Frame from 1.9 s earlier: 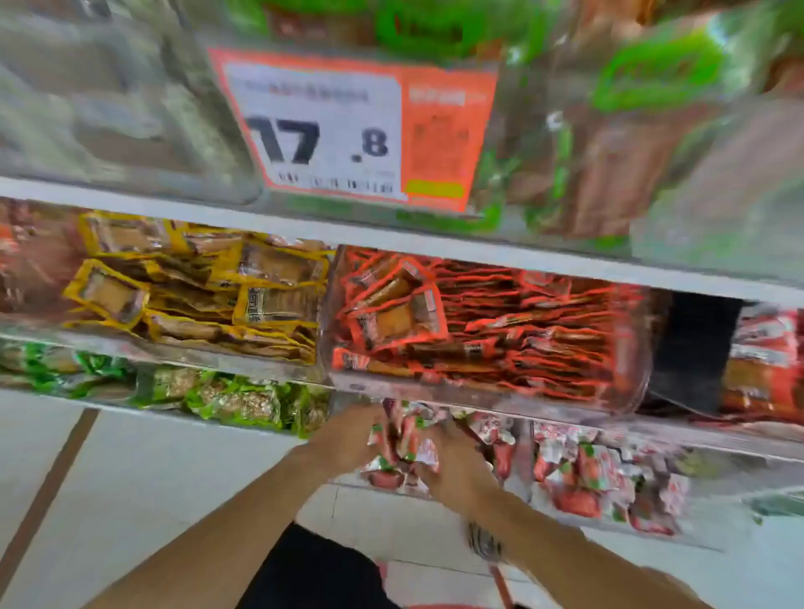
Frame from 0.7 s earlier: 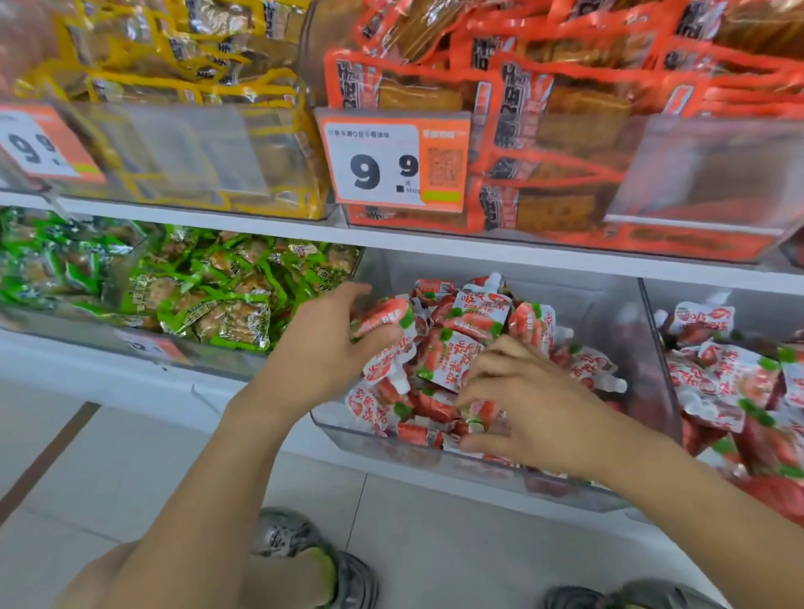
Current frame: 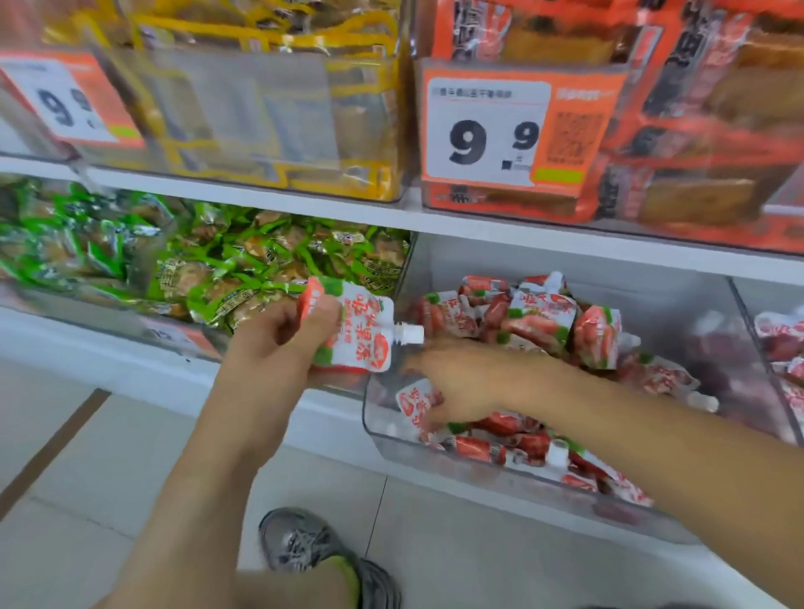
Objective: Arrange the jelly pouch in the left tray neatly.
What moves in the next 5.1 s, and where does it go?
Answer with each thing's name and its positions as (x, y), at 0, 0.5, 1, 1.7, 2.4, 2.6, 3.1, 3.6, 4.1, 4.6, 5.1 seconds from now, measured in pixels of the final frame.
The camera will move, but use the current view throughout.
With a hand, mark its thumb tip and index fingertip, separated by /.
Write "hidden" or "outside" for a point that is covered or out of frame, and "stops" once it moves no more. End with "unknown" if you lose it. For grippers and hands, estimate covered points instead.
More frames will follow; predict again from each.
red and white jelly pouch: (352, 326) (368, 323) (393, 318) (337, 331) (346, 295) (340, 295) (341, 289) (338, 292) (362, 294) (417, 301) (423, 324)
red and white jelly pouch: hidden (500, 373) (474, 374) (384, 372) (401, 326) (395, 330) (393, 325) (391, 325) (413, 332) (470, 329) (456, 344)
red and white jelly pouch: (418, 407) (418, 407) hidden hidden (409, 430) (412, 435) stops
red and white jelly pouch: hidden hidden hidden hidden hidden (442, 405) (442, 398) (416, 408) (417, 413) stops
left hand: (341, 298)/(347, 317) (374, 326)/(369, 323) (416, 332)/(392, 297) (375, 356)/(365, 319) (392, 299)/(371, 274) (385, 303)/(362, 278) (384, 299)/(360, 274) (385, 298)/(358, 272) (412, 304)/(378, 270) (469, 324)/(449, 275) (408, 394)/(389, 342)
right hand: (419, 426)/(405, 377) (482, 382)/(486, 343) (484, 391)/(489, 352) (427, 439)/(413, 415) (414, 431)/(395, 415) (439, 394)/(414, 372) (454, 391)/(413, 374) (420, 413)/(429, 399) (451, 423)/(414, 399) (458, 362)/(442, 282) (444, 371)/(456, 312)

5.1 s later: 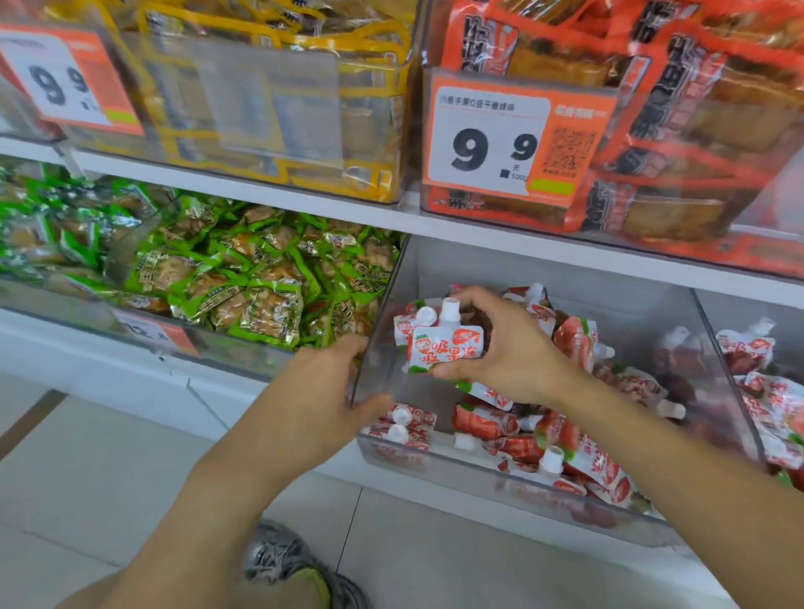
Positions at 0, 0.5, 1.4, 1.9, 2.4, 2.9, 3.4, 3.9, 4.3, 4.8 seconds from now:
red and white jelly pouch: (412, 328) (416, 370) (418, 373) (409, 372) (431, 378) (441, 372) stops
red and white jelly pouch: (445, 348) (405, 390) (397, 392) (397, 391) (427, 393) stops
red and white jelly pouch: (436, 322) (436, 322) (436, 322) (436, 322) (436, 322) (435, 320) (430, 325) (430, 326) (420, 346) (425, 348)
left hand: (397, 395)/(379, 343) (379, 378)/(374, 367) (393, 391)/(382, 358) (397, 392)/(384, 362) (414, 349)/(414, 312) (434, 409)/(444, 388) (441, 422)/(444, 392) (454, 417)/(455, 358) (458, 413)/(446, 350) (461, 398)/(451, 336)
right hand: (432, 374)/(445, 317) (419, 402)/(404, 349) (415, 386)/(402, 352) (408, 389)/(402, 368) (460, 392)/(405, 371) (428, 345)/(431, 296) (426, 349)/(411, 316) (430, 341)/(407, 300) (431, 359)/(401, 338) (452, 301)/(421, 285)

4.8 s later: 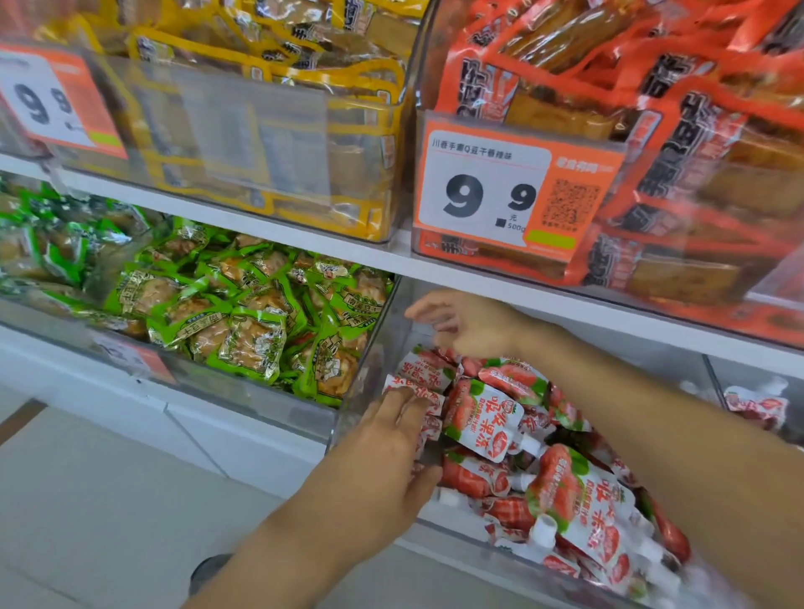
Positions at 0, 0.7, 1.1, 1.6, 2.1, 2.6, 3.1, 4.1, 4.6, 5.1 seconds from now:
red and white jelly pouch: (427, 369) (434, 324) (418, 361) (415, 375) (415, 378) hidden hidden (419, 375) stops
red and white jelly pouch: hidden hidden hidden hidden (461, 332) (461, 332) (458, 344) (427, 354) (420, 350) (415, 361)
left hand: (446, 453)/(440, 382) (450, 456)/(440, 383) (450, 470)/(437, 392) (429, 494)/(421, 417) (437, 473)/(421, 428) (446, 405)/(437, 359) (449, 403)/(434, 369) (451, 431)/(427, 374) (420, 451)/(418, 370) (432, 453)/(423, 370)
right hand: (445, 339)/(413, 320) (432, 334)/(439, 313) (416, 372)/(410, 345) (441, 413)/(404, 373) (424, 422)/(415, 374) (445, 402)/(444, 396) (469, 348)/(477, 343) (435, 355)/(424, 338) (422, 343)/(423, 335) (434, 385)/(412, 354)

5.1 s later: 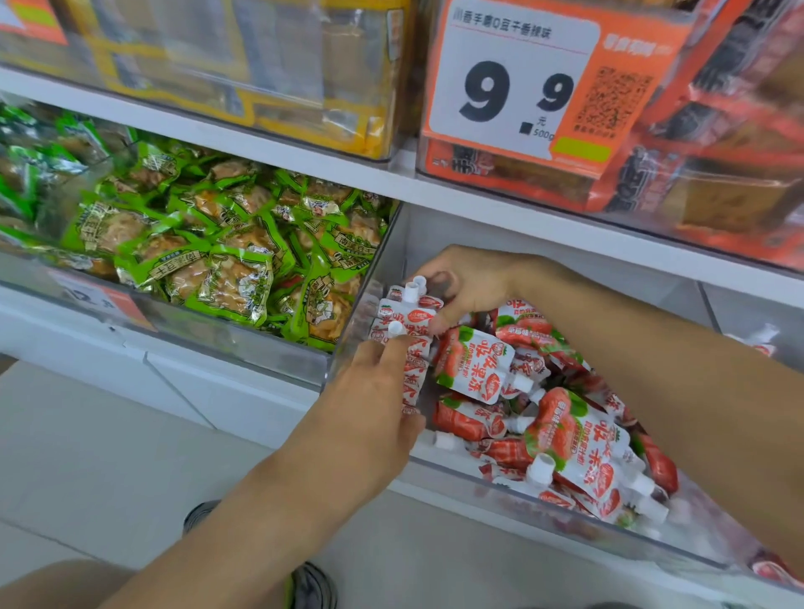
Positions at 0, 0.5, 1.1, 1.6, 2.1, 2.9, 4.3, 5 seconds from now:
red and white jelly pouch: (416, 298) (456, 290) (456, 290) (456, 290) (456, 290) hidden hidden hidden
red and white jelly pouch: (475, 364) (475, 364) (485, 368) (383, 320) (353, 284) (418, 287) stops
red and white jelly pouch: hidden hidden (540, 292) hidden hidden (487, 245) (463, 265) (471, 283)
left hand: (430, 397)/(421, 313) (441, 407)/(423, 317) (505, 393)/(484, 292) (413, 343)/(365, 310) (378, 290)/(332, 279) (400, 326)/(379, 273) (375, 310)/(362, 296) (379, 306)/(365, 294)
right hand: (429, 333)/(406, 301) (447, 322)/(432, 259) (502, 361)/(496, 340) (451, 283)/(454, 263) (448, 312)/(420, 298) (476, 242)/(497, 290) (471, 272)/(436, 253) (473, 295)/(448, 276)

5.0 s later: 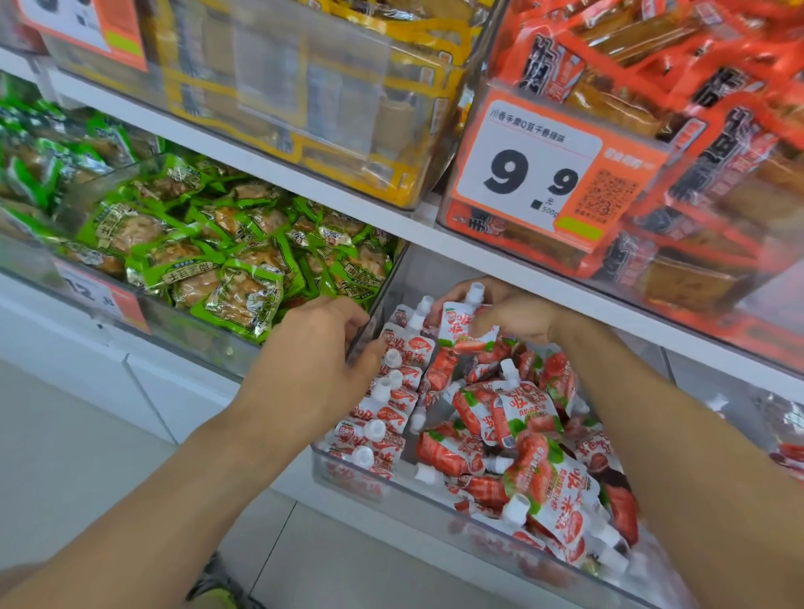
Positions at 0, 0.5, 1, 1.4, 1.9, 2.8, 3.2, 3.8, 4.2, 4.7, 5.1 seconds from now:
red and white jelly pouch: (466, 325) (446, 324) (430, 299) (426, 307) (420, 317) (423, 318) (434, 330) hidden hidden hidden hidden
red and white jelly pouch: (438, 374) (438, 374) (438, 374) (438, 374) (438, 374) (438, 374) (438, 374) (436, 379) (482, 361) (419, 308) (424, 311)
left hand: (383, 336)/(371, 323) (382, 337)/(371, 323) (383, 339)/(372, 322) (377, 347)/(371, 317) (381, 340)/(371, 315) (375, 343)/(369, 317) (437, 340)/(441, 312) (413, 339)/(436, 322) (415, 342)/(433, 325) (436, 398)/(429, 323) (429, 409)/(416, 337)
right hand: (465, 336)/(443, 316) (445, 306)/(437, 313) (426, 295)/(433, 287) (428, 342)/(390, 308) (431, 345)/(432, 324) (437, 353)/(413, 299) (439, 361)/(422, 298) (437, 404)/(435, 362) (501, 369)/(483, 342) (435, 323)/(433, 292) (438, 342)/(417, 279)

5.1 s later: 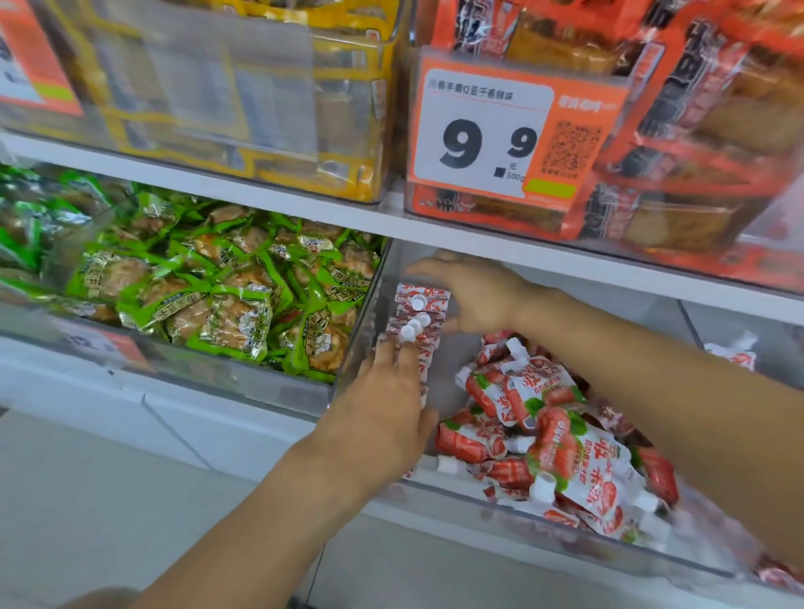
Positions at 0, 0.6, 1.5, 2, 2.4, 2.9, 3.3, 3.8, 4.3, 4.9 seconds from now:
red and white jelly pouch: (471, 438) (471, 438) (471, 438) (485, 446) (485, 452) (486, 450) (480, 406) (469, 410) (478, 417) (466, 451)
red and white jelly pouch: hidden hidden hidden hidden hidden hidden (475, 453) (480, 472) (463, 483) (462, 484)
red and white jelly pouch: (579, 458) (579, 458) (579, 458) (571, 457) (557, 415) (561, 387) (575, 388) stops
left hand: (439, 400)/(415, 329) (441, 406)/(416, 337) (450, 395)/(449, 345) (499, 493)/(514, 435) (486, 443)/(507, 424) (487, 420)/(504, 406) (484, 414)/(499, 412) (480, 397)/(492, 386) (481, 402)/(486, 396) (458, 461)/(450, 415)
right hand: (442, 330)/(410, 269) (439, 307)/(410, 272) (495, 331)/(483, 309) (556, 509)/(525, 414) (535, 491)/(528, 459) (596, 356)/(600, 322) (486, 473)/(493, 414) (483, 480)/(495, 451) (491, 461)/(500, 499) (482, 452)/(477, 439)

